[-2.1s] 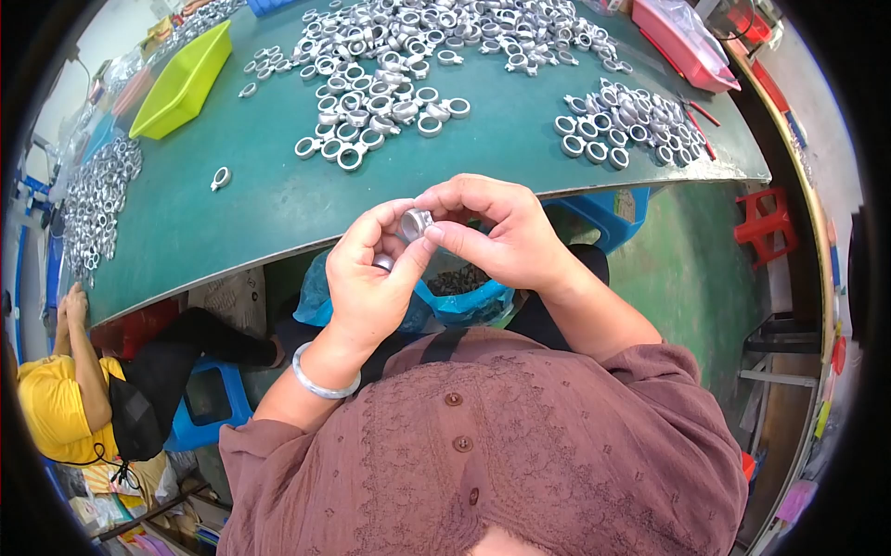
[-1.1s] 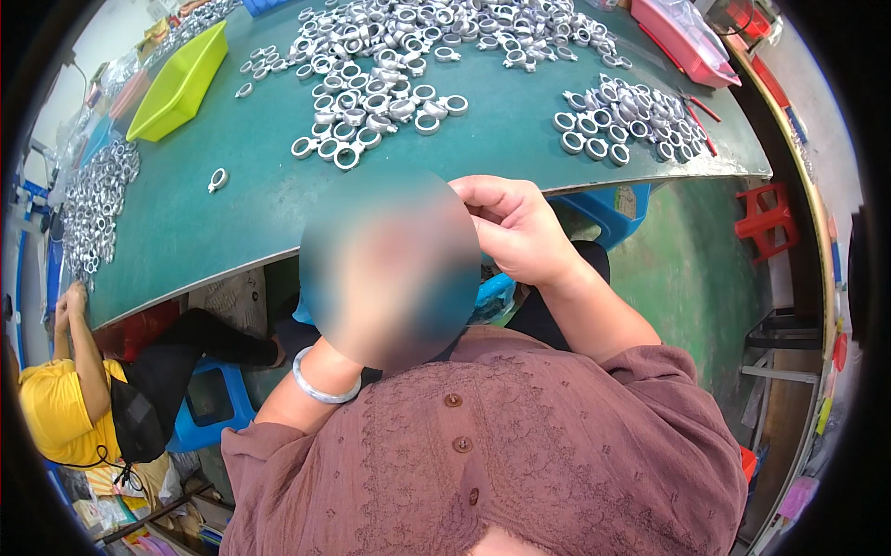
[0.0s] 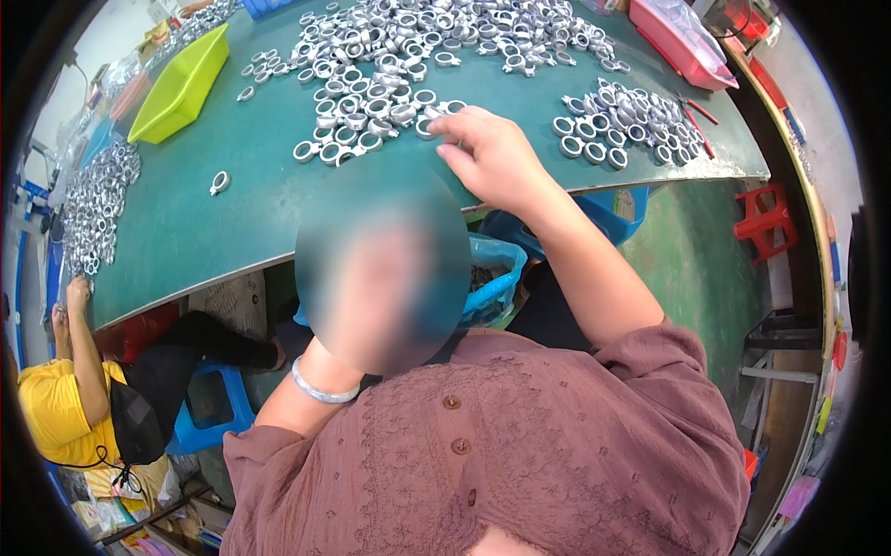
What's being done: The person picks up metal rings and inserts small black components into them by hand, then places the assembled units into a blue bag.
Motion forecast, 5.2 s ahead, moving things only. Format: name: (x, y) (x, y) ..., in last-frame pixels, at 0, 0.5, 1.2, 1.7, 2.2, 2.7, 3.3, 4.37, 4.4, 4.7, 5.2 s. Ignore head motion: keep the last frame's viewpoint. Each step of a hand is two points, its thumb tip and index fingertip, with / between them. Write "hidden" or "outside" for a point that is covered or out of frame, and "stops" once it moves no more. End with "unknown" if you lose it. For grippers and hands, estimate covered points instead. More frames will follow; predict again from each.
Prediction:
silver metal ring: (426, 126) (410, 157) (420, 227) (422, 233) (426, 234) (428, 236) (428, 238) hidden hidden hidden hidden
silver metal ring: (433, 113) (433, 113) (433, 113) (433, 113) (433, 113) (433, 113) (433, 113) (438, 131) (438, 131) (427, 182) (423, 220)
left hand: (414, 255)/(413, 224) (422, 242)/(426, 220) (432, 244)/(421, 203) (436, 247)/(420, 215) (437, 254)/(422, 218) (434, 254)/(419, 218) (439, 256)/(412, 209) (462, 279)/(464, 258) (462, 280)/(465, 257) (433, 238)/(418, 192) (436, 241)/(423, 203)
right hand: (446, 149)/(433, 133) (430, 182)/(427, 172) (446, 232)/(438, 211) (440, 244)/(425, 216) (449, 229)/(430, 214) (450, 232)/(437, 218) (454, 239)/(441, 226) (444, 139)/(441, 131) (447, 140)/(442, 132) (446, 201)/(444, 192) (453, 231)/(447, 212)

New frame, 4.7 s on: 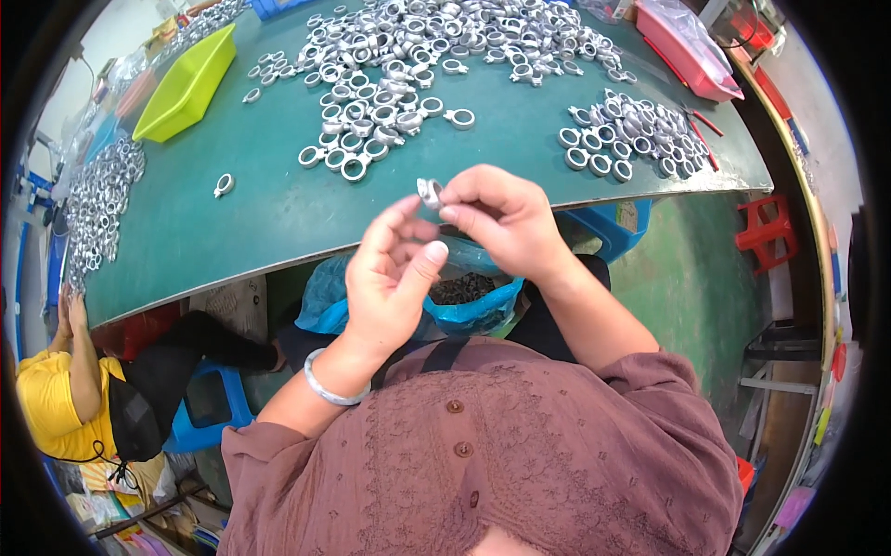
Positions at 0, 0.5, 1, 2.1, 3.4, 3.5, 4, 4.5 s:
silver metal ring: (430, 193) (425, 232) (430, 243) (440, 244) hidden hidden (385, 268) (388, 270)
silver metal ring: (462, 118) (462, 118) (462, 118) (462, 118) (426, 184) (416, 214) (417, 233) (422, 238)
left hand: (435, 248)/(420, 201) (437, 252)/(425, 212) (440, 257)/(427, 218) (435, 250)/(428, 220) (425, 235)/(410, 195) (431, 232)/(419, 192) (430, 246)/(427, 216) (437, 255)/(427, 219)
right hand: (449, 211)/(447, 202) (455, 242)/(450, 223) (455, 246)/(441, 224) (459, 245)/(448, 234) (447, 200)/(443, 192) (441, 229)/(436, 218) (447, 236)/(436, 217) (443, 250)/(429, 224)

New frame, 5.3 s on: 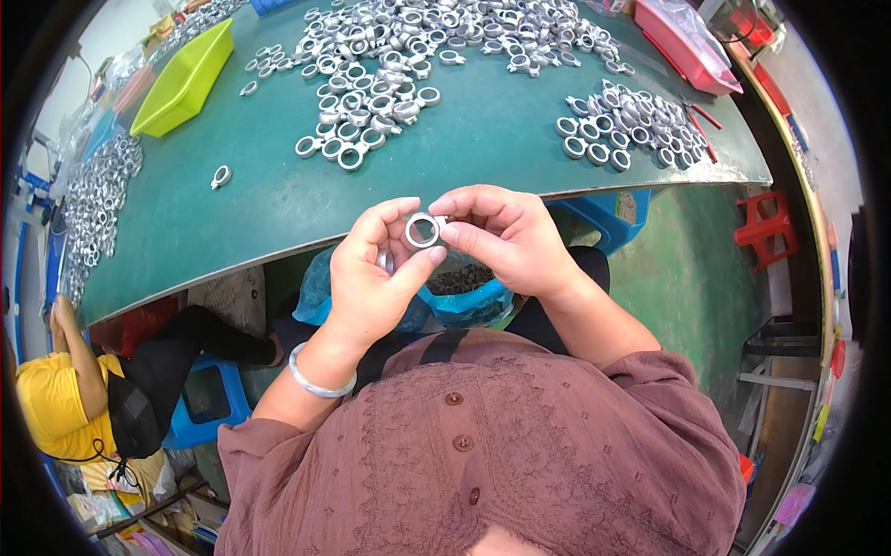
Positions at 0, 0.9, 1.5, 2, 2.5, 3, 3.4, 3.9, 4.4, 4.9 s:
silver metal ring: (422, 229) (423, 235) (423, 238) (428, 243) (451, 264) hidden hidden hidden hidden hidden
silver metal ring: hidden hidden hidden hidden hidden hidden hidden (403, 147) (408, 186) (399, 200)
bunch of silver metal rings: hidden hidden hidden hidden (403, 87) (400, 112) (408, 116) (428, 100) stops
left hand: (438, 253)/(418, 203) (434, 257)/(409, 201) (434, 256)/(408, 197) (437, 262)/(413, 205) (458, 270)/(459, 250) (398, 251)/(397, 233) (368, 200)/(361, 174) (377, 200)/(369, 171) (400, 205)/(399, 172) (403, 219)/(400, 173)
right hand: (448, 230)/(434, 214) (452, 237)/(438, 203) (453, 236)/(437, 199) (452, 229)/(433, 200) (424, 111)/(420, 89) (392, 123)/(389, 106) (419, 144)/(394, 115) (405, 152)/(410, 139) (422, 194)/(425, 185) (412, 223)/(416, 204)

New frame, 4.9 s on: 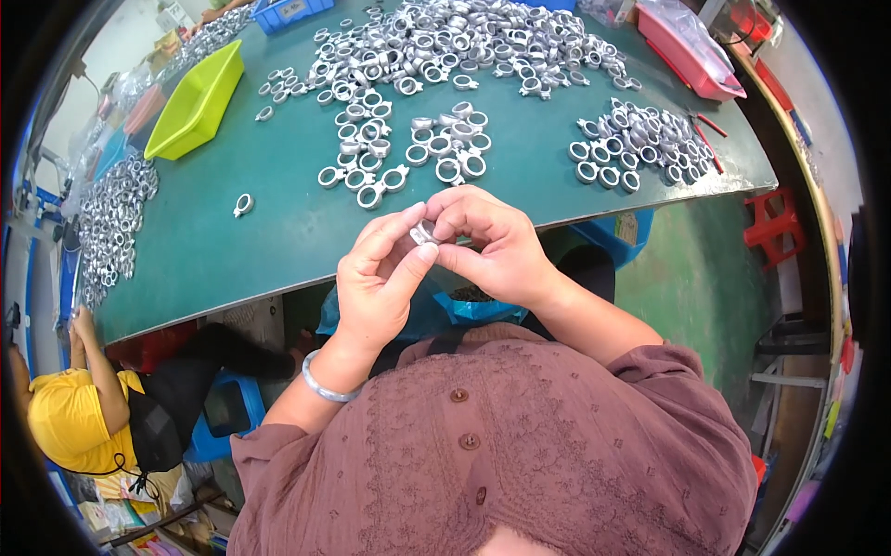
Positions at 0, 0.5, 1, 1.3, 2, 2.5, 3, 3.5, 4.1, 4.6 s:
blue plastic bag: (443, 309) (443, 309) (443, 309) (443, 309) (443, 309) (443, 309) (443, 309) (449, 293) (448, 302) (468, 297)
silver metal ring: (423, 234) (431, 244) (432, 249) (431, 250) (436, 254) (438, 258) hidden hidden hidden hidden
silver metal ring: (448, 170) (448, 170) (448, 170) (448, 170) (448, 170) (448, 170) (448, 170) (462, 179) (487, 283) hidden
left hand: (428, 251)/(424, 208) (430, 261)/(417, 207) (419, 260)/(433, 220) (418, 255)/(429, 223) (399, 239)/(442, 247) (412, 252)/(435, 263) (465, 293)/(458, 289) (461, 309)/(454, 293) (442, 320)/(436, 317) (415, 333)/(405, 325)
right hand: (436, 254)/(440, 237) (449, 264)/(438, 251) (456, 271)/(450, 239) (456, 268)/(450, 234) (462, 235)/(449, 239) (461, 240)/(451, 245) (471, 178)/(447, 160) (475, 176)/(467, 157) (495, 270)/(487, 266) (508, 235)/(493, 218)

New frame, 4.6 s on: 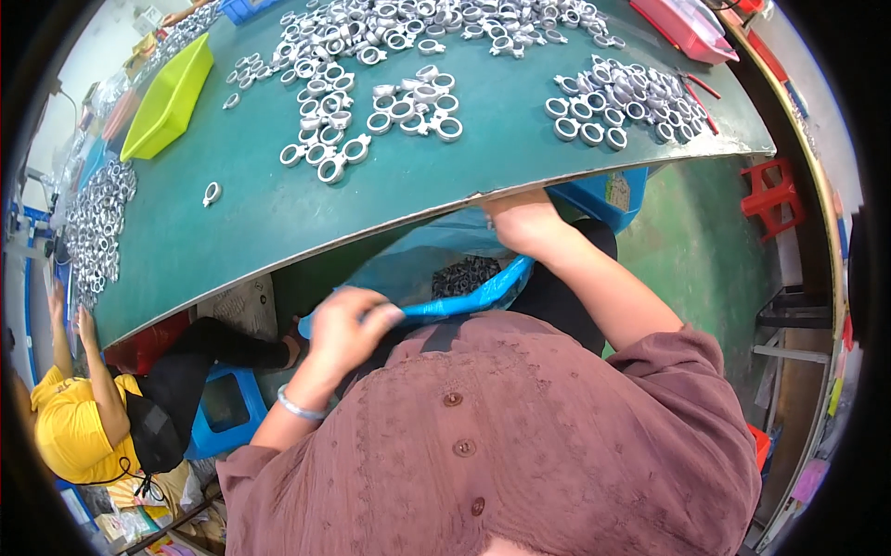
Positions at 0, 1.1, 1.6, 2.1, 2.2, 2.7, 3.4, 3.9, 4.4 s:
blue plastic bag: (434, 271) (518, 239) (489, 256) (464, 251) (459, 248) (458, 274) (442, 284) (441, 294) (441, 294)
silver metal ring: hidden (601, 206) (566, 191) (576, 188) (578, 188) (566, 197) (484, 238) (432, 256) (433, 254)
left hand: (394, 313)/(383, 305) (397, 198)/(387, 174) (432, 283)/(414, 229) (351, 260)/(350, 255) (340, 248)/(342, 235) (409, 353)/(438, 333) (423, 252)/(416, 223) (426, 270)/(426, 248) (427, 273)/(426, 237)
right hand: (488, 203)/(471, 186) (589, 203)/(593, 201) (557, 182)/(562, 161) (558, 170)/(564, 153) (569, 178)/(573, 169) (565, 192)/(566, 174) (478, 236)/(471, 230) (436, 253)/(432, 254) (445, 263)/(434, 249)

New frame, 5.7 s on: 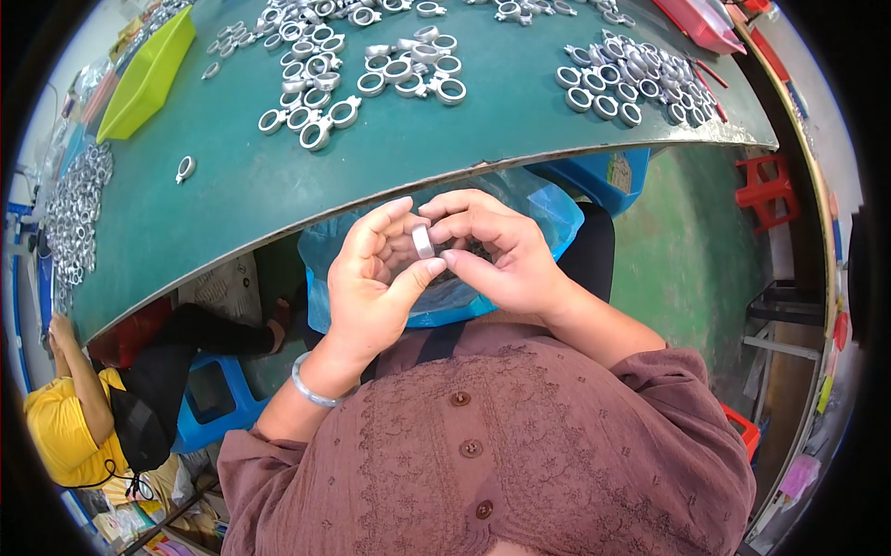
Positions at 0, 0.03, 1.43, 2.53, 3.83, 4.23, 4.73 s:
silver metal ring: (451, 90) (451, 90) (451, 91) (419, 213) (419, 229) (412, 229) (389, 263)
left hand: (439, 264)/(407, 198) (440, 264)/(406, 197) (425, 256)/(418, 225) (423, 232)/(416, 187) (428, 253)/(397, 185) (420, 251)/(412, 198) (382, 221)/(407, 219)
right hand: (447, 255)/(436, 237) (447, 256)/(436, 238) (464, 99)/(464, 86) (440, 230)/(429, 207) (450, 237)/(433, 203) (446, 110)/(436, 91) (413, 103)/(407, 91)

